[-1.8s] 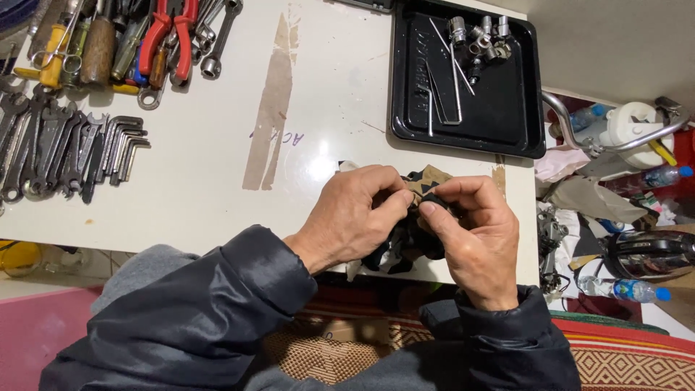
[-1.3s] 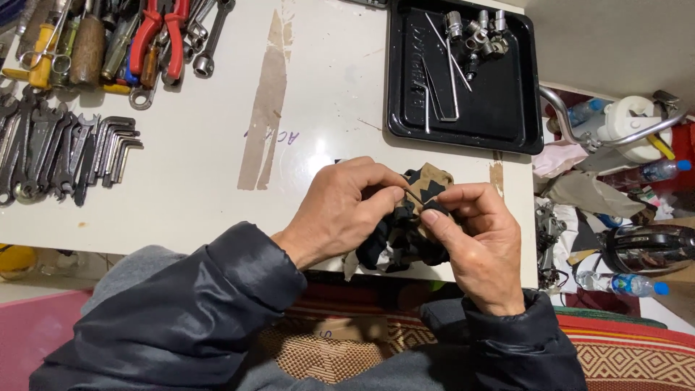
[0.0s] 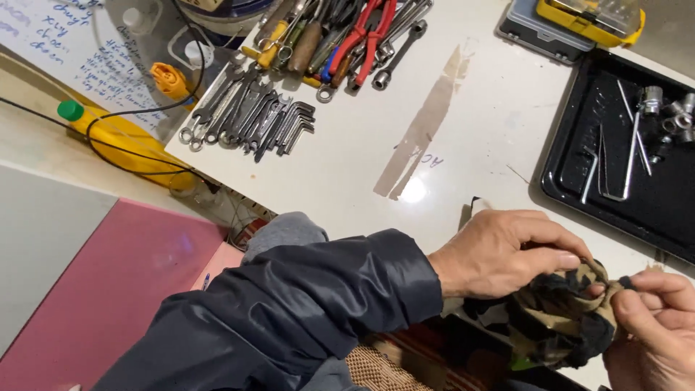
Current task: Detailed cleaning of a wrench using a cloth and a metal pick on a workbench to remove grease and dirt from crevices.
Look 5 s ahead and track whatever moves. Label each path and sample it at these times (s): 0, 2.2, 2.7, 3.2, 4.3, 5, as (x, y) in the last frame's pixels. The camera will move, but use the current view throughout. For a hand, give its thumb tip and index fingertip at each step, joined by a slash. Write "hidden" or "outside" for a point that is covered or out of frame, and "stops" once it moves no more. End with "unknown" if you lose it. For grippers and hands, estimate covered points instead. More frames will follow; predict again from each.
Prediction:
tan and black striped cloth: (567, 310) hidden hidden (640, 322) (610, 301) (630, 308)
small thin hex key: (595, 282) (297, 111) (298, 112) hidden hidden hidden
left hand: (573, 259)/(584, 256) (292, 114)/(296, 114) (293, 115)/(296, 114) (322, 111)/(316, 105) (499, 301)/(514, 263) (585, 227)/(567, 223)

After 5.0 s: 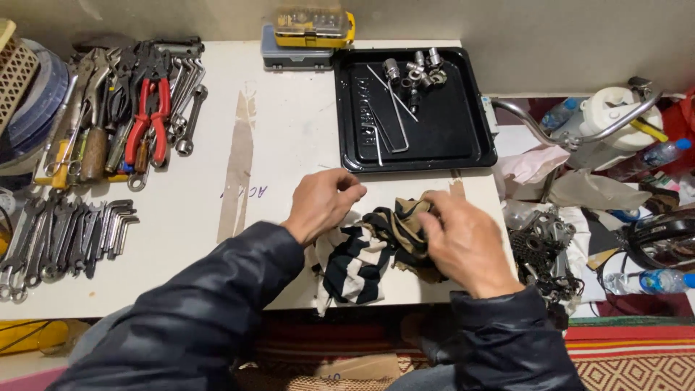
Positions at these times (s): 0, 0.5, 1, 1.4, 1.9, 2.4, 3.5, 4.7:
tan and black striped cloth: (408, 230) (439, 211) (439, 207) (440, 208) (421, 214) (412, 218) (440, 219) (437, 214)
Z-shaped metal key: (378, 146) (378, 146) (375, 137) (372, 138) (348, 158) (291, 186) (267, 202) (267, 202)
long L-shaped hex key: (400, 119) (400, 119) (400, 119) (400, 119) (400, 119) (400, 119) (400, 118) (326, 136)
left hand: (364, 187)/(360, 189) (375, 155)/(366, 169) (371, 156)/(371, 163) (367, 148)/(363, 156) (343, 179)/(341, 179) (287, 201)/(286, 203) (405, 141)/(389, 152) (321, 164)/(311, 179)
right hand: (421, 214)/(424, 202) (386, 245)/(391, 224) (382, 247)/(384, 222) (382, 245)/(387, 223) (394, 239)/(398, 213) (395, 242)/(396, 216) (373, 255)/(382, 240) (372, 257)/(372, 229)

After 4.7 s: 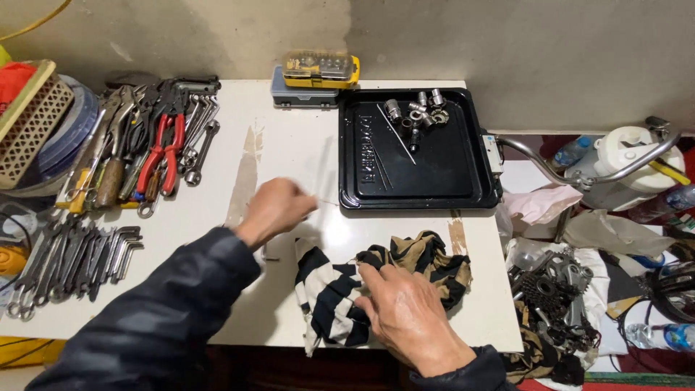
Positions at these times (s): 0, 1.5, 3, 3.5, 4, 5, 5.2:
tan and black striped cloth: (426, 261) (369, 287) (369, 287) (410, 272) (404, 246) (361, 277) (365, 271)
long L-shaped hex key: (323, 174) (249, 217) (180, 252) stops
metal tweezers: (381, 169) (381, 169) (329, 251) (348, 221) (352, 209) (356, 193) (352, 186)
left hand: (317, 201)/(306, 214) (256, 248)/(246, 254) (289, 263)/(299, 259) (295, 267)/(318, 262) (305, 258)/(328, 251) (319, 242)/(331, 233) (316, 235)/(326, 228)
right hand: (361, 298)/(363, 269) (392, 185)/(405, 180) (337, 248)/(332, 250) (417, 284)/(425, 269) (469, 215)/(464, 213) (383, 289)/(394, 280) (405, 282)/(414, 278)

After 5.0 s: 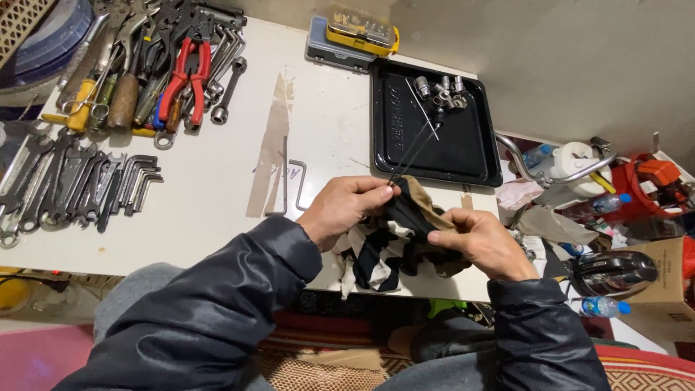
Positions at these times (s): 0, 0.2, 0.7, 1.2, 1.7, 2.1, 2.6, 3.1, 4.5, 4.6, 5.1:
tan and black striped cloth: (426, 223) (423, 220) (461, 179) (393, 183) (415, 178) (439, 182) (414, 174) (421, 180) (446, 171) (446, 172) (408, 183)
metal tweezers: (412, 152) (403, 146) (416, 167) (430, 170) (421, 195) (419, 172) (410, 193) (411, 173) (417, 190) (407, 177) (416, 180)
left hand: (393, 188)/(395, 183) (384, 182)/(383, 179) (395, 198)/(400, 198) (409, 211)/(414, 205) (404, 219)/(408, 214) (402, 200)/(401, 193) (403, 212)/(405, 203) (396, 204)/(396, 199) (392, 220)/(393, 214) (386, 211)/(388, 205) (397, 212)/(399, 206)
right hand: (429, 239)/(436, 232) (443, 235)/(449, 233) (499, 180)/(477, 172) (411, 205)/(408, 203) (455, 172)/(450, 167) (436, 197)/(442, 189) (431, 172)/(442, 162) (429, 188)/(437, 179) (476, 163)/(488, 153) (473, 164)/(487, 155) (425, 183)/(429, 174)

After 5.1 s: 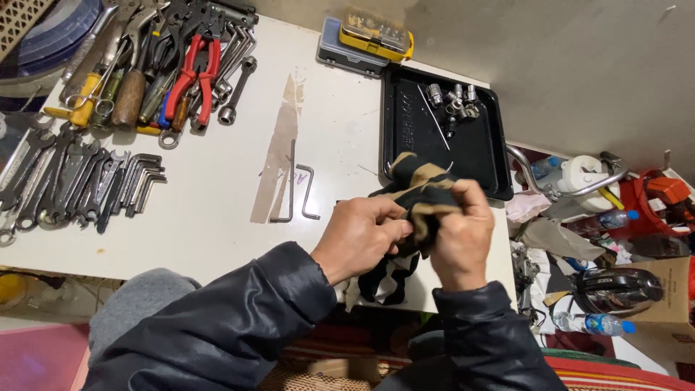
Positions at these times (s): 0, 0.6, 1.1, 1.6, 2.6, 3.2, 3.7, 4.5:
tan and black striped cloth: (420, 195) (413, 193) (456, 186) (410, 192) (414, 200) (427, 204) (438, 203) (428, 217)
left hand: (407, 226)/(409, 219) (405, 216)/(409, 212) (400, 224)/(406, 225) (404, 220)/(410, 214) (404, 220)/(413, 240) (402, 213)/(407, 227) (408, 225)/(416, 225) (405, 217)/(406, 235)
right hand: (436, 195)/(442, 187) (427, 206)/(434, 196) (488, 184)/(503, 170) (423, 203)/(433, 198) (430, 203)/(434, 191) (431, 202)/(436, 192) (458, 181)/(452, 184) (420, 205)/(427, 200)

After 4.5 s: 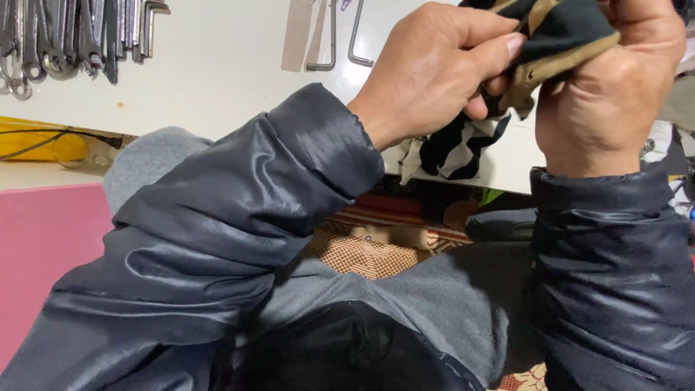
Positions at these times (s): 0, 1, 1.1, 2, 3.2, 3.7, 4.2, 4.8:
tan and black striped cloth: (554, 46) (561, 49) (566, 42) (595, 40) (568, 65) (552, 73) (562, 66) (570, 61)
left hand: (519, 40)/(512, 76) (528, 34)/(513, 75) (527, 38)/(508, 81) (516, 30)/(519, 60) (526, 38)/(516, 78) (520, 49)/(501, 89) (527, 34)/(510, 77) (529, 42)/(508, 81)
right hand: (543, 23)/(564, 10) (549, 23)/(575, 9) (548, 30)/outside outside outside/(538, 39) (531, 48)/(515, 50) (536, 24)/(524, 49) (552, 26)/(560, 54)

